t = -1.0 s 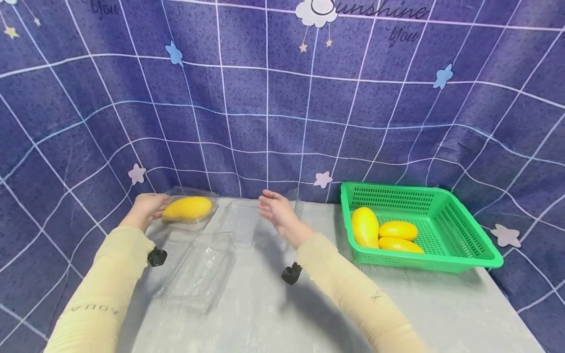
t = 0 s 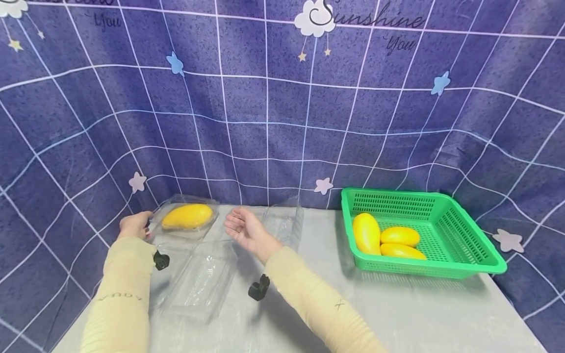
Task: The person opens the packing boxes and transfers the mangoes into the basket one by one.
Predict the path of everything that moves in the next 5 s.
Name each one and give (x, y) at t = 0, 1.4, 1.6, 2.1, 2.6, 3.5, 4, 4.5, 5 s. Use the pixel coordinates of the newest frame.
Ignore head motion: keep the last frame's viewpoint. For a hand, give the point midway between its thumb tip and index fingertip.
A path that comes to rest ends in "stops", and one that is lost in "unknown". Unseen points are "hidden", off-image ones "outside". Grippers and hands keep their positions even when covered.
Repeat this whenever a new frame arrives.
clear plastic clamshell box: (185, 218) (188, 217) (188, 218) (189, 217) (192, 212) (203, 205) (207, 210) (214, 212) (224, 213)
yellow mango: (187, 217) (189, 214) (189, 215) (190, 214) (192, 209) (204, 204) (207, 210) (214, 211) (224, 212)
left hand: (138, 218) (159, 215) (159, 215) (160, 212) (168, 204) (174, 203) (176, 208) (185, 208) (191, 209)

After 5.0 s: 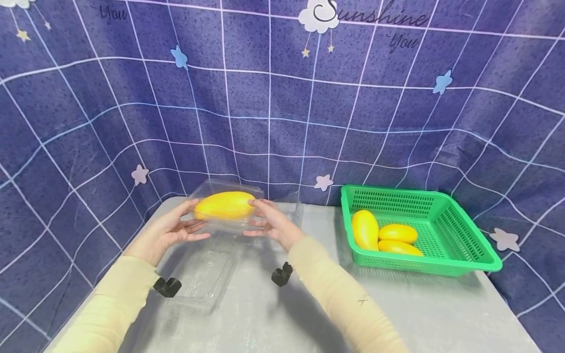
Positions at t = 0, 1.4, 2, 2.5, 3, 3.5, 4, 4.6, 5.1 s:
clear plastic clamshell box: (225, 207) (261, 202) (282, 207) (296, 216) (304, 229) (306, 240) (309, 252) (308, 267) (308, 280)
yellow mango: (225, 206) (260, 201) (282, 207) (297, 216) (306, 229) (308, 239) (310, 251) (309, 266) (309, 278)
left hand: (193, 202) (224, 199) (244, 204) (257, 213) (263, 225) (266, 235) (268, 247) (268, 264) (270, 275)
right hand: (248, 201) (285, 191) (306, 197) (321, 206) (331, 219) (334, 232) (337, 245) (336, 259) (336, 271)

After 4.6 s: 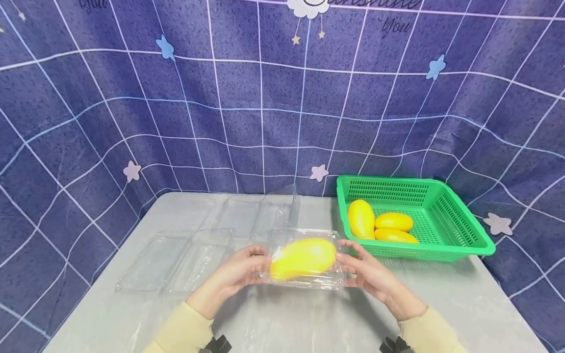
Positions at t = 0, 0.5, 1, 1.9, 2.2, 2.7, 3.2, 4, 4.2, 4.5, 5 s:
clear plastic clamshell box: (304, 259) (304, 271) (305, 275) stops
yellow mango: (304, 258) (304, 270) stops
left hand: (264, 257) (266, 268) (267, 272) (265, 270) (265, 267) (281, 265) (303, 271) (331, 296) (332, 302) (334, 302) (337, 304)
right hand: (331, 250) (332, 262) (332, 267) (335, 269) (338, 273) (338, 286) (337, 291) (336, 295) stops

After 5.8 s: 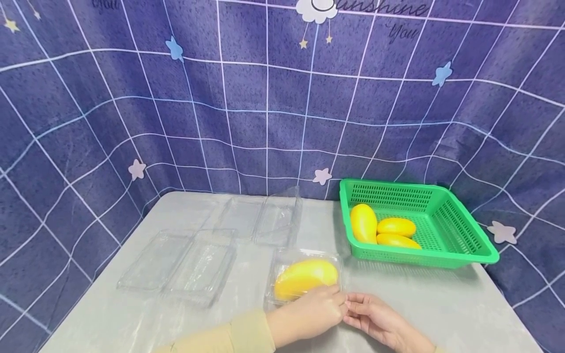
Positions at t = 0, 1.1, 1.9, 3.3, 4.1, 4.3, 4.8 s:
clear plastic clamshell box: (305, 279) (306, 279) (311, 275) (316, 272) stops
yellow mango: (305, 277) (304, 273) (310, 271) (316, 271) stops
left hand: (336, 309) (334, 296) (324, 297) (284, 296) stops
right hand: (337, 304) (339, 303) (343, 292) (349, 288) (348, 295) (346, 298) (337, 304)

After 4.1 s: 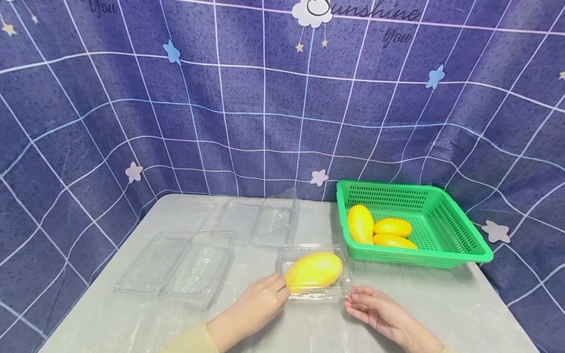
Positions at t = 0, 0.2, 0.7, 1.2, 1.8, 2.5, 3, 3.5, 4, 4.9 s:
left hand: (282, 296) (283, 297) (282, 297) (283, 295) (283, 294) (284, 296) (284, 295) (285, 294) (283, 298) (283, 273)
right hand: (346, 295) (344, 298) (335, 304) (324, 303) (305, 304) (296, 302) (292, 301) (292, 302) (292, 305) (290, 308)

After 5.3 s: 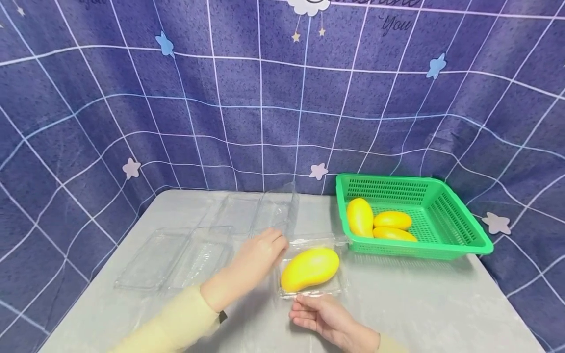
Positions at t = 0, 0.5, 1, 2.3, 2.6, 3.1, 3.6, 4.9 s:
clear plastic clamshell box: (311, 265) (310, 262) (310, 259) (308, 251) stops
yellow mango: (310, 269) (310, 269) (310, 269) (308, 270) (307, 271) (308, 272) (307, 272) (310, 256)
left hand: (280, 250) (277, 235) (274, 226) (268, 213) (266, 220) (267, 236) (269, 248) (271, 257)
right hand: (289, 301) (295, 310) (309, 282) (306, 271) (303, 272) (301, 272) (300, 273) (306, 256)

